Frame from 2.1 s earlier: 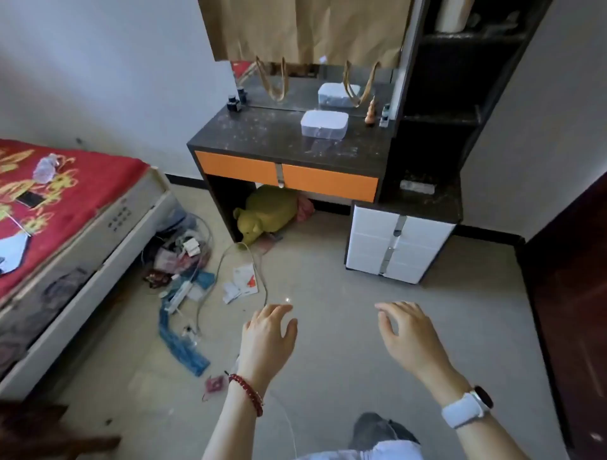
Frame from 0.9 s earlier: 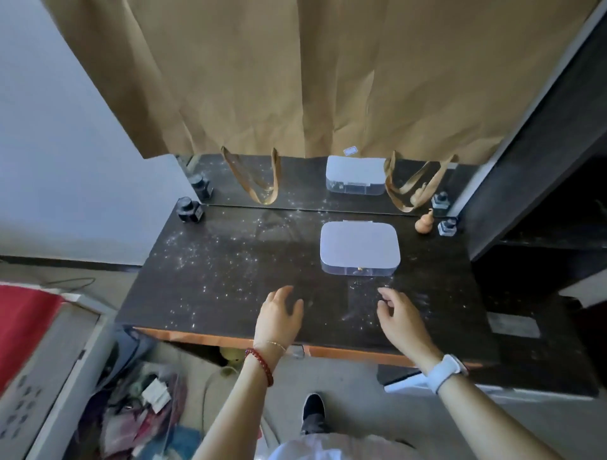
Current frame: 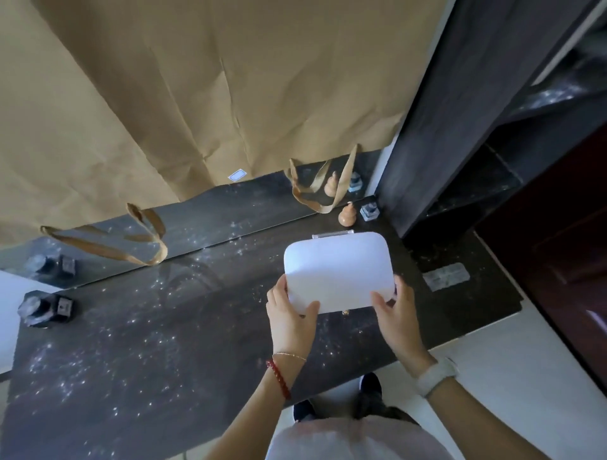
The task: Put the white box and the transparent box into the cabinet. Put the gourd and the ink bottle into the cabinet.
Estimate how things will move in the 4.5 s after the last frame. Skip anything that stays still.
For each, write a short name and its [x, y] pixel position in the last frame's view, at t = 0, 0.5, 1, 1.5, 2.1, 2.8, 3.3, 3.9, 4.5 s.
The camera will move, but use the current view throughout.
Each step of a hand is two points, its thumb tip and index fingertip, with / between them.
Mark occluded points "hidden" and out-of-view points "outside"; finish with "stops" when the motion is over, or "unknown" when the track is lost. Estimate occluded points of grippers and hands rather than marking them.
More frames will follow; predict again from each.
white lidded box: [339, 272] [498, 242] [484, 174] [483, 161] stops
small flat transparent box: [446, 277] [446, 277] [446, 277] [446, 277] [444, 276] [518, 226] [493, 153] [506, 154] [506, 154]
left hand: [316, 302]/[288, 276] [480, 267]/[446, 234] [487, 199]/[445, 183] [481, 183]/[441, 169] [442, 244]/[433, 206] [464, 230]/[449, 204] [461, 229]/[450, 192] [416, 270]/[405, 250] [350, 234]/[334, 210]
right hand: [370, 289]/[386, 271] [533, 263]/[544, 246] [522, 179]/[529, 167] [513, 178]/[532, 160] [464, 284]/[450, 262] [516, 245]/[524, 223] [499, 170]/[511, 153] [468, 254]/[451, 242] [369, 225]/[361, 202]

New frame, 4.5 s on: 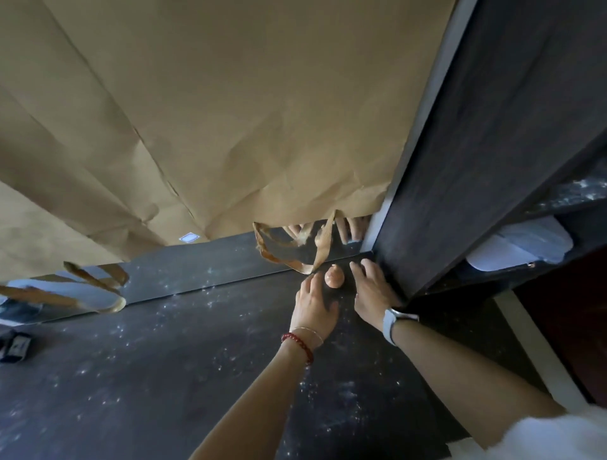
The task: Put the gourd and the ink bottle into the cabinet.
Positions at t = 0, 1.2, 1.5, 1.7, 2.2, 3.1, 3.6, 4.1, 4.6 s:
small tan gourd: [334, 276] [468, 271] [460, 254] [473, 255] stops
small glass ink bottle: hidden [514, 307] [516, 298] [494, 294] [433, 275] hidden hidden hidden hidden
large black ink bottle: [14, 346] [14, 346] [14, 346] [14, 346] [14, 346] [14, 346] [14, 346] [10, 347] [76, 394]
left hand: [333, 302]/[319, 271] [463, 284]/[450, 268] [452, 256]/[427, 240] [465, 307]/[448, 277] [394, 372]/[370, 330] [227, 449]/[210, 427] [20, 459]/outside outside/[1, 453] outside/[8, 452]
right hand: [359, 291]/[353, 262] [498, 315]/[508, 287] [503, 306]/[511, 278] [484, 309]/[490, 280] [438, 291]/[438, 260] [313, 426]/[299, 401] [50, 400]/[41, 374] outside [40, 423]/[41, 373]

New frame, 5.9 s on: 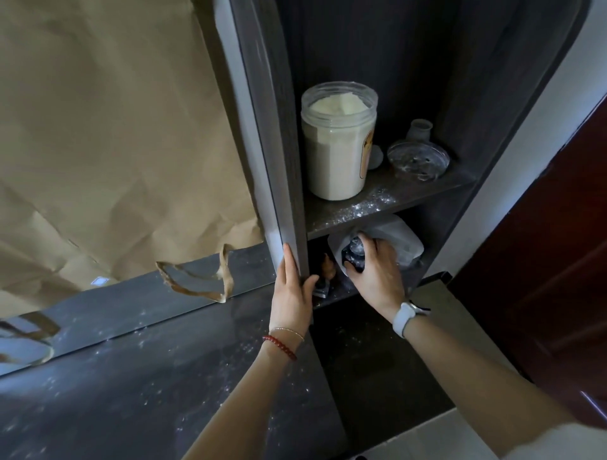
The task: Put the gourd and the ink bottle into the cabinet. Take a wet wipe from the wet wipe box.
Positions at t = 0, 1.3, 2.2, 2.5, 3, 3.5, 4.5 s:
left hand: [314, 275]/[284, 240] outside unknown
right hand: [346, 266]/[360, 236] outside unknown

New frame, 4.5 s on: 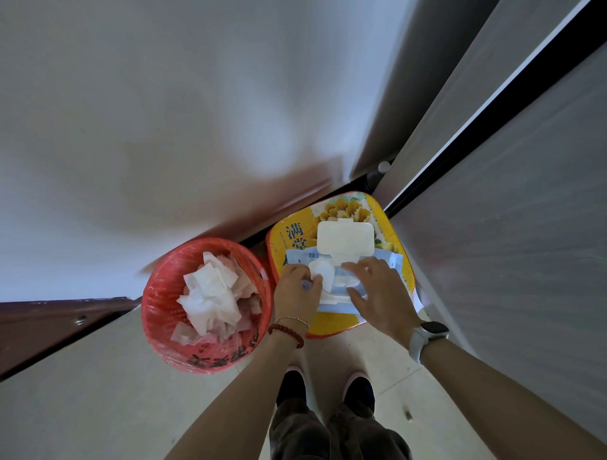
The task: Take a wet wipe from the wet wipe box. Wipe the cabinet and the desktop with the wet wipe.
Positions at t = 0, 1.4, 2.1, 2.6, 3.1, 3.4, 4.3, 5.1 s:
white wet wipe: [322, 273] [346, 330] hidden hidden hidden hidden outside hidden
left hand: [316, 274]/[311, 285] [213, 223]/[270, 197] unknown

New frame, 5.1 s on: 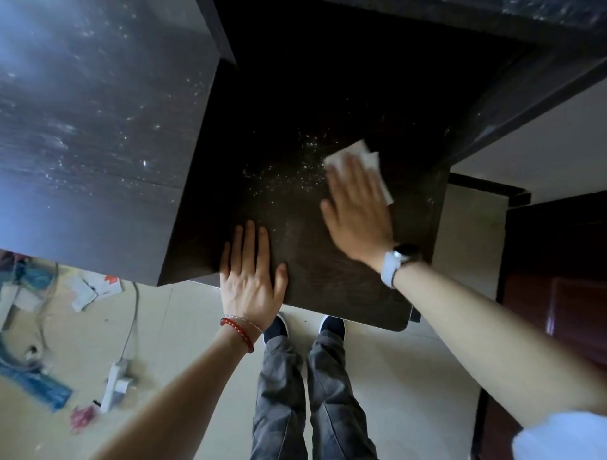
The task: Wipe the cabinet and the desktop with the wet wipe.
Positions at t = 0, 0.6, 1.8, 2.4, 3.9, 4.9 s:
white wet wipe: [358, 171] [329, 163] [299, 115] [269, 167] [251, 238] [310, 260]
left hand: [278, 260]/[255, 229] [279, 261]/[256, 230] [276, 262]/[256, 231] [260, 283]/[242, 257] [198, 312]/[197, 280] [223, 320]/[220, 293]
right hand: [325, 198]/[335, 163] [310, 201]/[305, 170] [276, 149]/[276, 105] [254, 206]/[248, 169] [240, 279]/[229, 248] [291, 296]/[286, 260]

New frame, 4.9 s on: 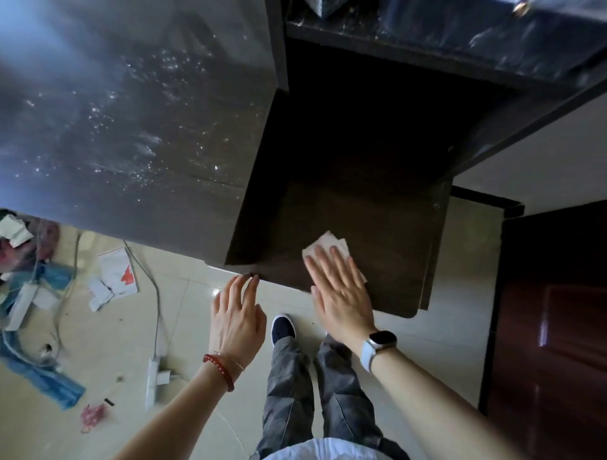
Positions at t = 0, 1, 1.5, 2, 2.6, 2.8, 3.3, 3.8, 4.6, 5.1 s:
white wet wipe: [332, 255] [423, 279] [356, 253] [185, 206] [214, 68] [145, 155] [113, 91] [188, 14] [102, 46] [267, 24]
left hand: [257, 306]/[253, 283] [334, 276]/[325, 240] [296, 278]/[294, 236] [67, 229]/[72, 198] [43, 106]/[52, 74] [24, 96]/[56, 80] [29, 108]/[56, 96] [29, 113]/[54, 93] [11, 110]/[30, 84] [10, 110]/[32, 87]
right hand: [316, 285]/[311, 255] [411, 321]/[401, 270] [362, 271]/[342, 232] [169, 256]/[140, 214] [158, 91]/[187, 68] [107, 200]/[97, 162] [81, 121]/[82, 86] [141, 26]/[174, 13] [56, 74]/[73, 54] outside

